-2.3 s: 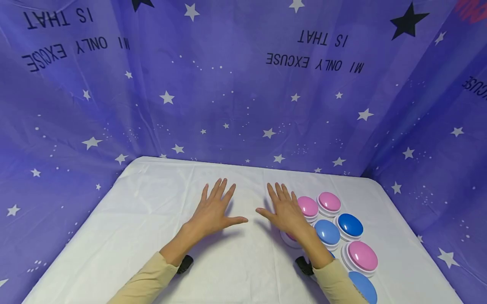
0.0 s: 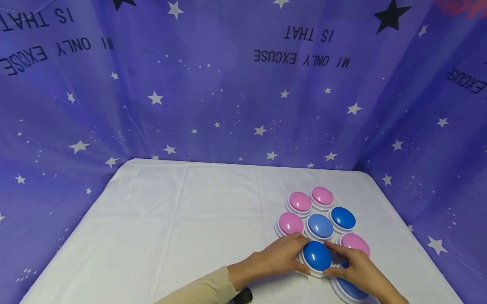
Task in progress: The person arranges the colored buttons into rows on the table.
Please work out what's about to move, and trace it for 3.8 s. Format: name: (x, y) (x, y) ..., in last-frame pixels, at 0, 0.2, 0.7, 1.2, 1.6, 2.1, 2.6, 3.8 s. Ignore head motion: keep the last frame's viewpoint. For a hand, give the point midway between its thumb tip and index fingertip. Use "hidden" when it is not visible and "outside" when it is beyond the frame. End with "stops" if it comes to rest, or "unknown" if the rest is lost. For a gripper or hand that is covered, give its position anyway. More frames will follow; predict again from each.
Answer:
dark blue button: (317, 257) (317, 257) (317, 257) (317, 250) (300, 229) (267, 205) (252, 195) (250, 196)
left hand: (311, 261) (310, 261) (311, 260) (312, 251) (294, 230) (262, 207) (248, 197) (244, 197)
right hand: (322, 260) (321, 261) (321, 262) (322, 251) (307, 229) (274, 206) (258, 194) (254, 197)

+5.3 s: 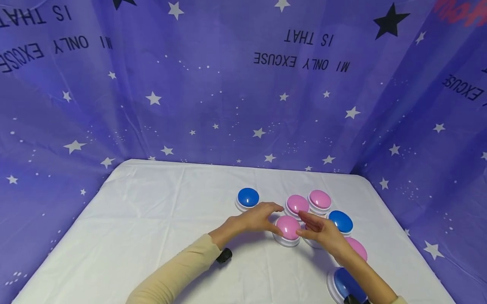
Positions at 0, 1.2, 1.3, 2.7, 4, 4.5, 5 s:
pink button: (288, 229) (287, 229) (287, 229) (266, 205) (216, 194) (215, 198) (217, 198)
left hand: (282, 223) (284, 232) (284, 231) (263, 207) (211, 197) (211, 200) (212, 201)
right hand: (298, 222) (293, 231) (293, 230) (272, 206) (219, 194) (218, 198) (221, 199)

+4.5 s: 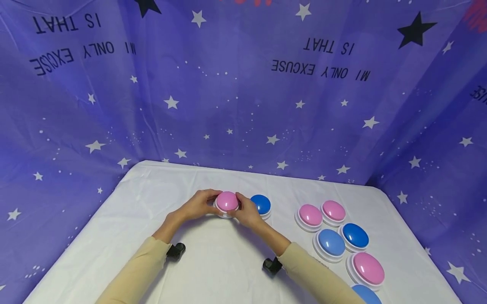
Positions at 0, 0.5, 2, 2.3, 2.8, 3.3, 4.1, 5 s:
left hand: (223, 205) (224, 206) (277, 210) (305, 226) (317, 245) (318, 252) (322, 249) (324, 236)
right hand: (230, 203) (232, 204) (286, 202) (326, 218) (338, 243) (339, 249) (338, 250) (337, 240)

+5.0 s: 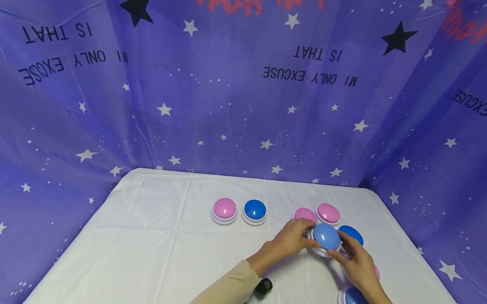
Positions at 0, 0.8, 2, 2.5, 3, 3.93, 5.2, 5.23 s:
light blue button: (326, 238) (307, 222) (232, 200) (206, 200) (191, 204) (194, 208) stops
left hand: (319, 239) (303, 223) (226, 203) (199, 203) (183, 205) (186, 210) (243, 212) (247, 213)
right hand: (332, 242) (314, 225) (238, 201) (210, 200) (196, 203) (197, 208) (283, 206) (287, 207)

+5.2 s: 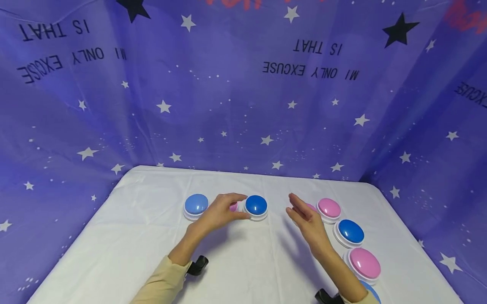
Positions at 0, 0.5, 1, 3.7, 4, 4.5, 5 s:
light blue button: (368, 293) (368, 293) (368, 293) (348, 276) (327, 256) (290, 231) (243, 220)
left hand: (248, 209) (296, 226) (332, 259) (346, 278) (325, 259) (286, 234) (237, 223)
right hand: (287, 203) (342, 233) (370, 268) (352, 276) (332, 256) (294, 232) (245, 220)

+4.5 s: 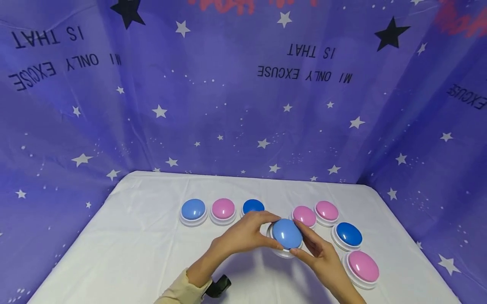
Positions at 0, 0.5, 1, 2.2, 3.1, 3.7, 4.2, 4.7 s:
light blue button: (286, 235) (238, 224) (190, 218) (160, 214) stops
left hand: (283, 238) (234, 227) (184, 219) (153, 215) (151, 214) (176, 202) (241, 218) (298, 241)
right hand: (291, 235) (241, 225) (192, 217) (163, 213) (161, 212) (190, 206) (265, 210) (336, 227)

